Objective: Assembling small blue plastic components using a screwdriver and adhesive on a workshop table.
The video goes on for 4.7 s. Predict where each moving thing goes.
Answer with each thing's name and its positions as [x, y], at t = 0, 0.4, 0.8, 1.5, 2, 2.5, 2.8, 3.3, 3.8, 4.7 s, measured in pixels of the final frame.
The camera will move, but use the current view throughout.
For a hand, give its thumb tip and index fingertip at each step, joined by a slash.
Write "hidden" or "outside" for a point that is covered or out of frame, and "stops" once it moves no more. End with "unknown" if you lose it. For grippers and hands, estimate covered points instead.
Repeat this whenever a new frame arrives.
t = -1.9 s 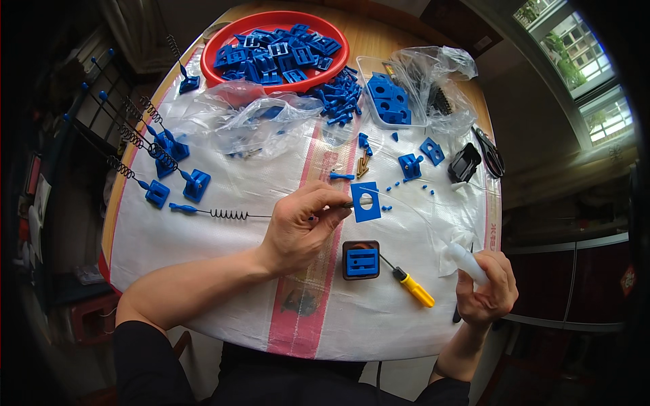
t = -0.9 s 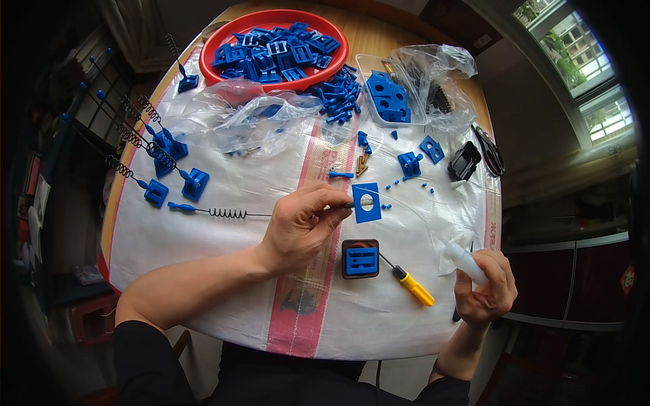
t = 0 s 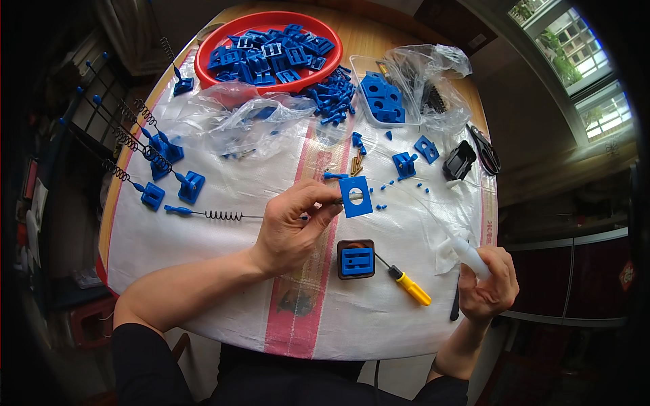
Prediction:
blue plate with round hole: [355, 196] [356, 197] [351, 189] [350, 186] [350, 185] [345, 182] [345, 182] [346, 183] [345, 183] [351, 186]
white glue bottle with thin nozzle: [471, 258] [470, 258] [473, 264] [461, 268] [470, 267] [473, 264] [473, 265] [473, 265] [473, 265] [462, 268]
metal hex key: [338, 201] [338, 202] [334, 195] [333, 193] [334, 193] [330, 189] [330, 190] [330, 190] [329, 190] [334, 194]
left hand: [337, 211]/[345, 198] [336, 211]/[346, 199] [335, 205]/[342, 194] [335, 203]/[340, 193] [336, 203]/[340, 193] [332, 201]/[336, 189] unknown

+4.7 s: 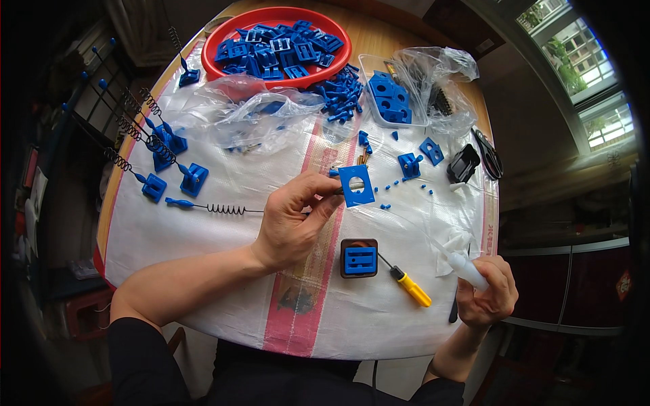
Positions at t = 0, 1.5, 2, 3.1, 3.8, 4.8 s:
blue plate with round hole: [356, 185] [349, 183] [350, 181] [385, 173] [410, 243] [407, 237]
white glue bottle with thin nozzle: [466, 270] [515, 241] [480, 206] [465, 202] stops
metal hex key: [339, 192] [332, 189] [335, 189] [360, 192] [405, 291] [425, 277]
left hand: [340, 202]/[346, 190] [334, 199]/[340, 191] [335, 196]/[340, 188] [365, 211]/[376, 194] [403, 274]/[418, 279] [381, 330]/[392, 319]
right hand: [462, 271]/[477, 262] [505, 245]/[513, 232] [470, 209]/[474, 204] [475, 207]/[484, 196] [397, 301]/[418, 305] [404, 277]/[432, 278]

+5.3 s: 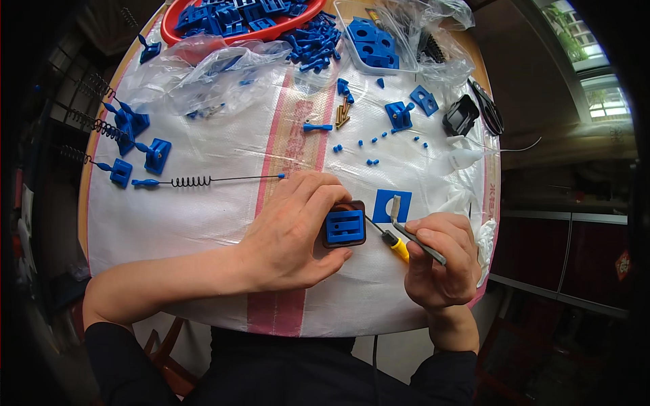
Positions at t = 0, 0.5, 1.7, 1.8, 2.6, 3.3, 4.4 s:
blue plate with round hole: [392, 206] [375, 219] [351, 228] stops
metal hex key: [411, 238] [395, 248] [361, 255] [361, 254] [355, 255] stops
right hand: [396, 237]/[418, 229] [382, 252]/[398, 238] [360, 258]/[364, 249] [358, 259]/[364, 249] [353, 262]/[356, 248] stops

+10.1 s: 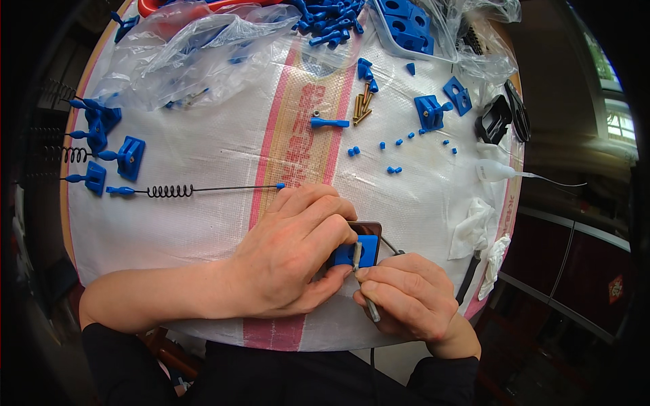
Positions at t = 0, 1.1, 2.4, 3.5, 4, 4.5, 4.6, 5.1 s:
blue plate with round hole: [356, 251] [356, 249] [354, 234] [366, 253] [357, 275] [340, 278] stops
metal hex key: [362, 286] [367, 272] [372, 250] [380, 279] [368, 313] [354, 320] [355, 322] [357, 314]
blue slotted base block: hidden hidden [352, 242] [362, 261] [352, 278] [337, 276] stops
left hand: [336, 267]/[350, 239] [335, 238]/[345, 222] [329, 234]/[341, 215] [332, 236]/[345, 184] [341, 292]/[368, 241] [333, 288]/[357, 255] [333, 288]/[356, 254] [333, 292]/[362, 262]
right hand: [357, 290]/[365, 283] [361, 268]/[369, 272] [377, 267]/[383, 232] [376, 273]/[383, 278] [371, 310]/[373, 315] [360, 307]/[364, 321] [361, 308]/[363, 319] [358, 302]/[366, 313]

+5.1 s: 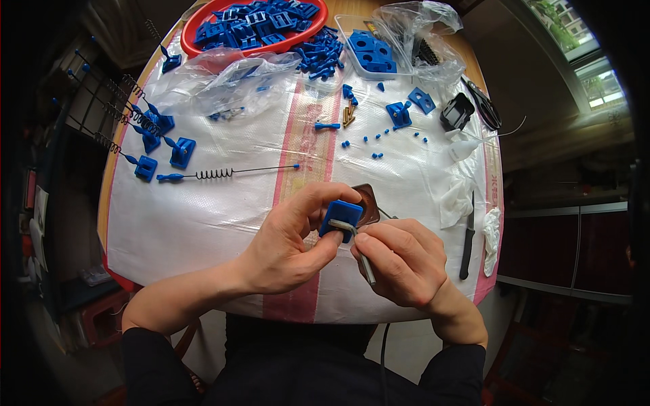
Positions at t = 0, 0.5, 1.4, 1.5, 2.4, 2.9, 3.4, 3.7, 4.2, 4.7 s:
blue plate with round hole: [341, 219] [339, 227] [331, 213] [329, 211] [332, 203] [332, 199] [324, 201] [328, 204] [342, 208] [351, 207]
metal hex key: [360, 248] [363, 249] [462, 166] [449, 172] [419, 182] [414, 198] [413, 202] [415, 202] [426, 189] [426, 189]
blue slotted base block: [339, 217] [335, 228] [329, 215] [327, 213] [330, 205] [330, 202] [323, 203] [328, 207] [342, 213] [351, 210]
left hand: [340, 237]/[357, 201] [338, 241]/[357, 215] [331, 229]/[345, 201] [329, 228]/[343, 192] [331, 216]/[333, 179] [325, 208]/[331, 180] [321, 201]/[330, 180] [329, 206]/[335, 182] [336, 224]/[339, 190] [329, 213]/[333, 197]
right hand: [361, 245]/[364, 235] [361, 244]/[365, 234] [458, 169]/[452, 159] [450, 173]/[445, 163] [434, 183]/[434, 179] [433, 191]/[427, 189] [433, 195]/[426, 193] [434, 193]/[426, 185] [355, 226]/[360, 215] [358, 220]/[363, 221]

